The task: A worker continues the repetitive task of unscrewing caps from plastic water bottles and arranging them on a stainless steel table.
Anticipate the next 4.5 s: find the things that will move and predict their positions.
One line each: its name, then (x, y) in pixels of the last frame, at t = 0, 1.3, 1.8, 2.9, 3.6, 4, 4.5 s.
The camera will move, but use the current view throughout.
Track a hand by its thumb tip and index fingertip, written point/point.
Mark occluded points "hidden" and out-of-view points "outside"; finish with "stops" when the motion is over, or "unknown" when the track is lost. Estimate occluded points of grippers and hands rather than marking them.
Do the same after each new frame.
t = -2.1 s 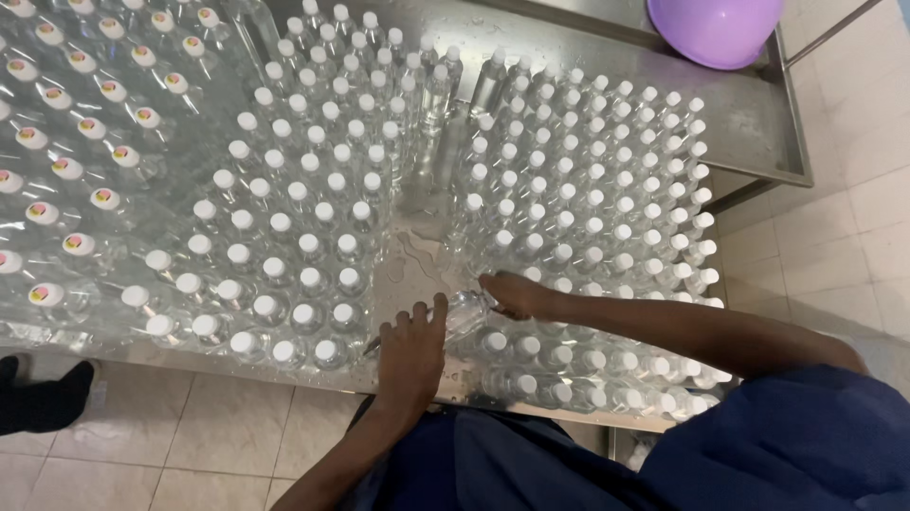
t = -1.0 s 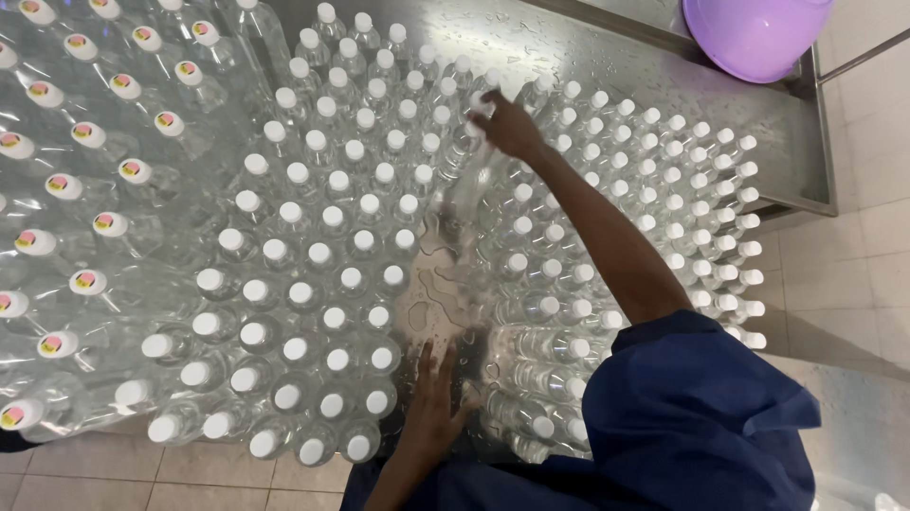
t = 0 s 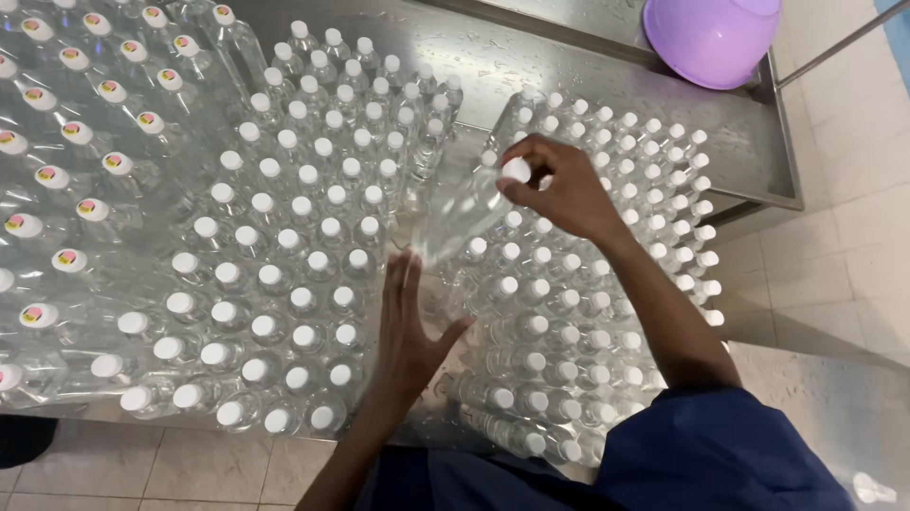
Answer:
clear plastic bottle with white cap: (472, 210) (462, 341) (466, 356) (477, 380) (466, 369) (436, 303) (411, 183)
clear plastic bottle with white cap: hidden (475, 203) (475, 203) (475, 203) (475, 203) (475, 203) (467, 229)
left hand: (477, 327)/(419, 263) (496, 402)/(459, 326) (485, 414)/(461, 345) (489, 446)/(481, 382) (446, 408)/(452, 356) (463, 350)/(407, 302) (447, 387)/(414, 327)
right hand: (507, 204)/(504, 176) (493, 350)/(491, 322) (506, 374)/(513, 348) (516, 352)/(553, 370) (492, 343)/(519, 356) (442, 286)/(449, 283) (403, 164)/(411, 149)

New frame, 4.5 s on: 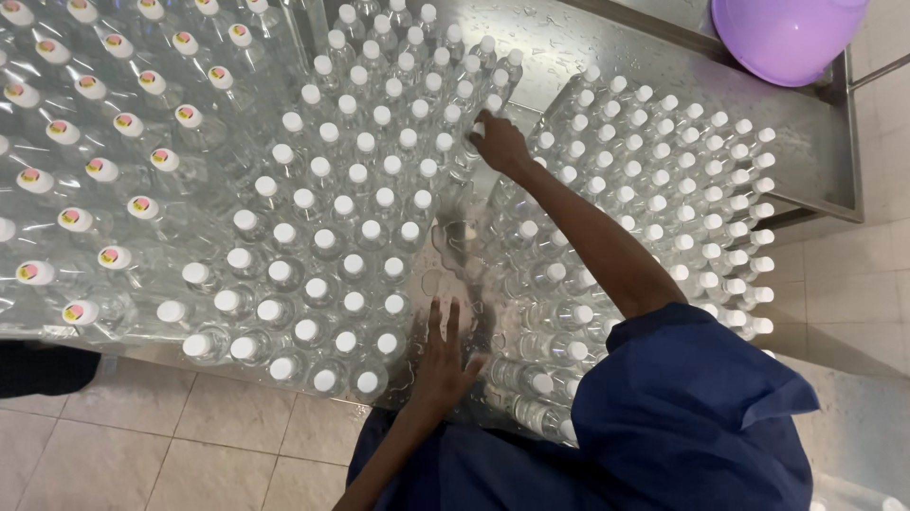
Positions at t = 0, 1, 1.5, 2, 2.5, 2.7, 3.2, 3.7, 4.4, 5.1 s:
clear plastic bottle with white cap: (521, 210) (498, 280) (517, 339) (521, 366) (539, 387) (529, 381) (534, 383) (503, 340) (452, 218) (464, 184)
clear plastic bottle with white cap: (522, 213) (522, 213) (522, 213) (522, 213) (522, 213) (522, 213) (522, 213) (522, 213) (510, 216) (499, 219)
left hand: (485, 365)/(458, 303) (532, 336)/(461, 256) (522, 379)/(512, 330) (526, 398)/(521, 341) (556, 450)/(545, 384) (546, 433)/(531, 370) (555, 450)/(537, 383) (490, 372)/(485, 330) (496, 354)/(450, 297) (487, 361)/(463, 319)
right hand: (459, 138)/(468, 123) (515, 287)/(515, 268) (547, 344)/(558, 327) (568, 377)/(576, 362) (570, 383)/(593, 390) (561, 369)/(583, 372) (562, 365)/(583, 379) (516, 316)/(558, 356) (450, 200)/(457, 183) (502, 206)/(508, 190)

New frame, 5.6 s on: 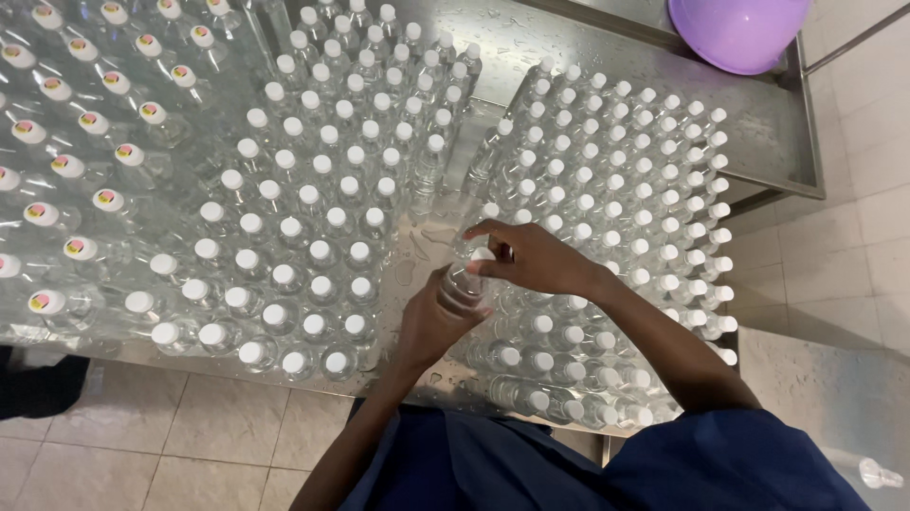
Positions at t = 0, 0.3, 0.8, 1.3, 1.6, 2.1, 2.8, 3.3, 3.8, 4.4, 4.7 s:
clear plastic bottle with white cap: (462, 285) (459, 294) (467, 312) (472, 340) (484, 381) (482, 387) (461, 313) (415, 222) (414, 200) stops
clear plastic bottle with white cap: (473, 226) (473, 226) (473, 226) (473, 226) (473, 226) (473, 226) (473, 226) (473, 229) (472, 233) (449, 317) (464, 340)
left hand: (502, 321)/(461, 273) (476, 327)/(453, 313) (482, 350)/(469, 316) (492, 382)/(473, 329) (500, 435)/(491, 362) (490, 450)/(504, 388) (473, 348)/(453, 303) (469, 343)/(425, 293) (454, 350)/(422, 310) (473, 342)/(444, 300) (479, 368)/(471, 315)
right hand: (479, 274)/(469, 247) (510, 270)/(507, 255) (500, 304)/(496, 283) (495, 332)/(534, 350) (518, 388)/(527, 367) (520, 396)/(525, 370) (475, 294)/(485, 300) (406, 203)/(414, 191) (484, 239)/(478, 213) (481, 334)/(462, 297) (492, 367)/(485, 335)

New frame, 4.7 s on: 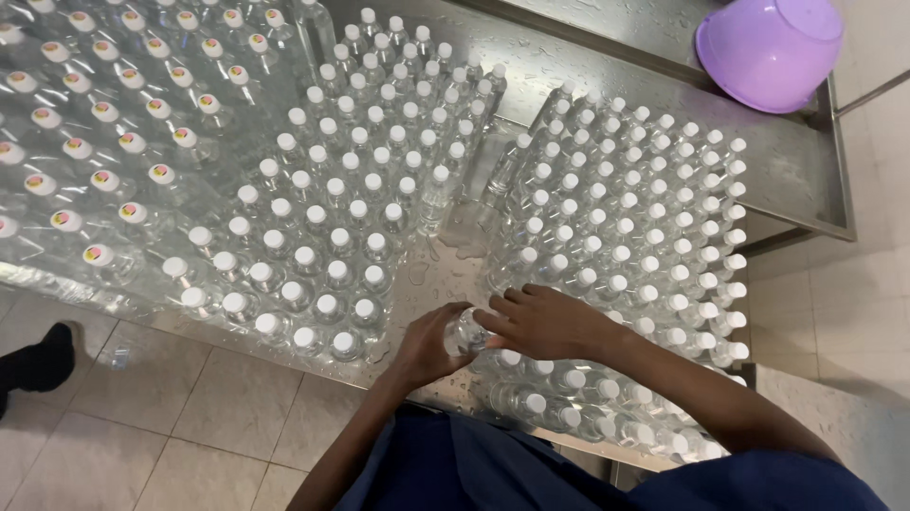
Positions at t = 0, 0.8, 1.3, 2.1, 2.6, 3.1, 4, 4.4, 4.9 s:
clear plastic bottle with white cap: (465, 332) (479, 328) (478, 333) (467, 325) (464, 329) (432, 278) (425, 225) stops
clear plastic bottle with white cap: hidden hidden hidden hidden hidden hidden (503, 281) (471, 310) (465, 335)
left hand: (478, 361)/(474, 310) (476, 362)/(477, 315) (476, 369)/(473, 327) (469, 362)/(459, 320) (452, 352)/(454, 318) (463, 311)/(403, 267) (451, 350)/(427, 314) (496, 346)/(455, 288) (477, 369)/(466, 321)
right hand: (488, 354)/(484, 324) (509, 310)/(539, 329) (506, 308)/(534, 332) (483, 299)/(524, 322) (493, 302)/(522, 325) (427, 259)/(439, 256) (519, 276)/(517, 258) (480, 305)/(485, 291) (501, 344)/(512, 328)

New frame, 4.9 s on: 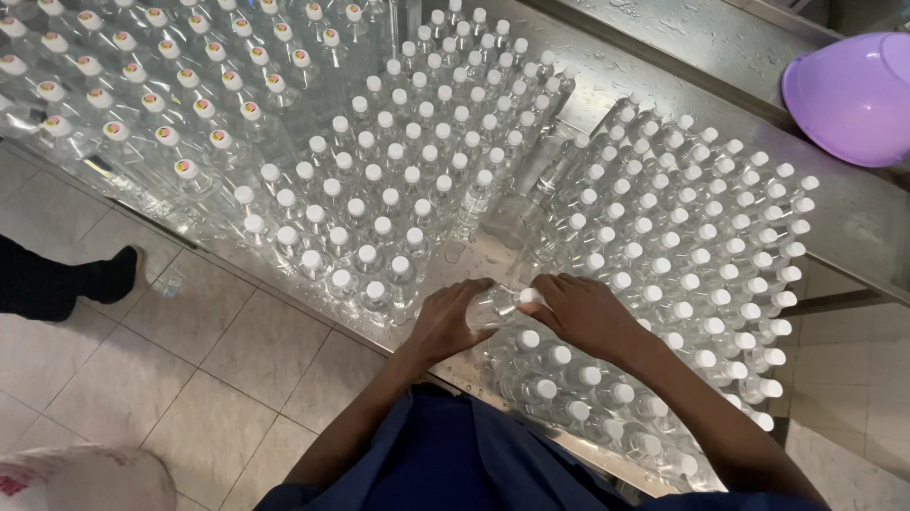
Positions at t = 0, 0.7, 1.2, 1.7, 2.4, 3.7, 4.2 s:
clear plastic bottle with white cap: (492, 308) (510, 343) (503, 327) (506, 330) (497, 323) (457, 224) (457, 224)
clear plastic bottle with white cap: (508, 345) (508, 345) (508, 345) (508, 345) (508, 345) (503, 337) (501, 326)
left hand: (498, 340)/(496, 291) (511, 379)/(515, 329) (500, 368)/(497, 317) (494, 381)/(494, 331) (488, 365)/(489, 311) (476, 357)/(475, 301) (515, 366)/(501, 326)
right hand: (526, 313)/(540, 303) (542, 336)/(581, 367) (538, 304)/(562, 343) (525, 314)/(540, 322) (523, 299)/(547, 324) (518, 360)/(516, 324) (508, 318)/(506, 301)

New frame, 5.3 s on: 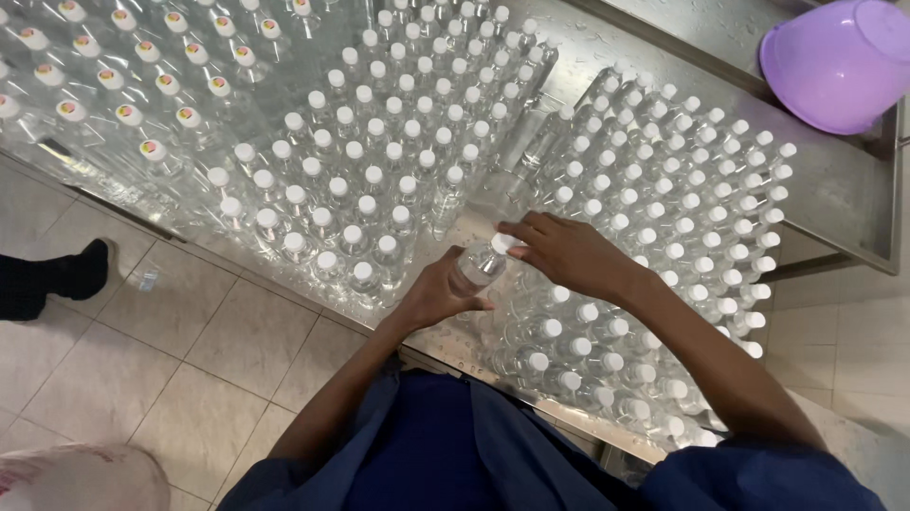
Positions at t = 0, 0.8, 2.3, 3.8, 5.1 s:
clear plastic bottle with white cap: (479, 265) (468, 272) (456, 267) (425, 220) (425, 220)
clear plastic bottle with white cap: hidden hidden hidden (485, 263) (469, 255)
left hand: (499, 316)/(476, 267) (460, 307)/(455, 263) (480, 299)/(454, 266) (499, 302)/(482, 283) (501, 292)/(469, 245)
right hand: (513, 256)/(501, 232) (515, 263)/(536, 271) (468, 251)/(482, 254) (521, 242)/(517, 218) (524, 260)/(522, 237)

